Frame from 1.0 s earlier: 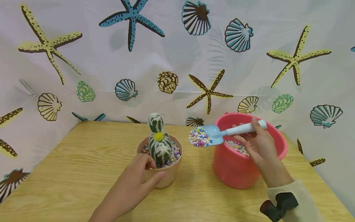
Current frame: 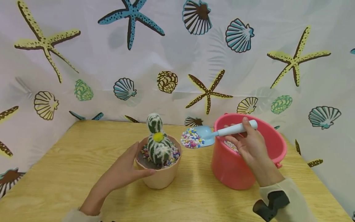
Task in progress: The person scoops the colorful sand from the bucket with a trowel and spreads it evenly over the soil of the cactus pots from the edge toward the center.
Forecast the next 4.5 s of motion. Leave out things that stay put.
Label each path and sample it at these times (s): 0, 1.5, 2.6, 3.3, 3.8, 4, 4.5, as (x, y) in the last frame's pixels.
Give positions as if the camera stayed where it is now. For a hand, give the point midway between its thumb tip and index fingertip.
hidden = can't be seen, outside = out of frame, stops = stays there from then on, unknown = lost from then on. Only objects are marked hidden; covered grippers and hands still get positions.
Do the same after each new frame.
light blue trowel: (215, 134) (211, 134) (199, 135) (194, 135) (194, 130) (190, 134) (189, 136)
right hand: (227, 116) (221, 115) (203, 116) (194, 114) (191, 110) (187, 113) (187, 114)

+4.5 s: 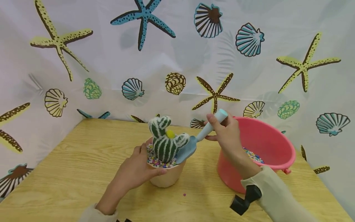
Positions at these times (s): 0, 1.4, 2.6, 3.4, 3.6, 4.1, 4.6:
light blue trowel: (198, 138) (260, 123) (269, 138) (255, 134) (252, 135) (248, 135) (253, 138)
left hand: (151, 149) (157, 160) (201, 155) (220, 138) unknown
right hand: (196, 116) (267, 104) (257, 118) (243, 115) (244, 116) (248, 115) (254, 116)

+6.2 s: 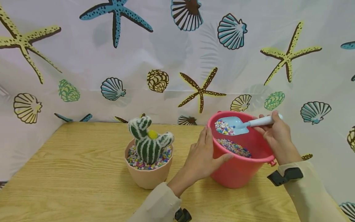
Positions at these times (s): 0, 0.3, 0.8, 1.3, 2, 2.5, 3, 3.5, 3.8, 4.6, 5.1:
light blue trowel: (247, 124) (246, 123) (244, 123) (239, 127) (229, 133) (223, 136) (218, 137) (215, 138) (215, 138) (214, 135) (214, 134)
right hand: (254, 110) (254, 109) (253, 109) (251, 113) (242, 117) (237, 118) (232, 119) (228, 119) (228, 118) stops

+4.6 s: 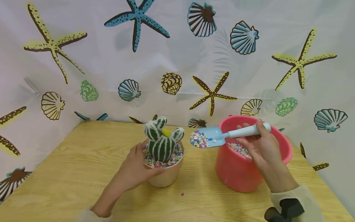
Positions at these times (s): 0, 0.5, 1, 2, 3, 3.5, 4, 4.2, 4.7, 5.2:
light blue trowel: (226, 135) (226, 134) (224, 135) (220, 134) (217, 135) (216, 135) (211, 137) (209, 137) (202, 137) (191, 133)
right hand: (240, 117) (239, 117) (239, 116) (234, 116) (230, 116) (228, 116) (221, 116) (217, 116) (206, 113) (187, 113)

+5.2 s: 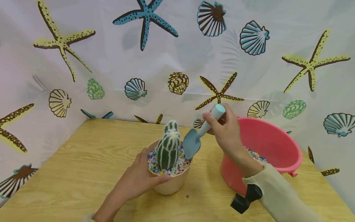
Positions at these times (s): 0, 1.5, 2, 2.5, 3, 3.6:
light blue trowel: (199, 134) (252, 126) (272, 135) (272, 140) (270, 145) (267, 146)
right hand: (195, 114) (260, 102) (277, 112) (274, 119) (266, 123) (267, 128)

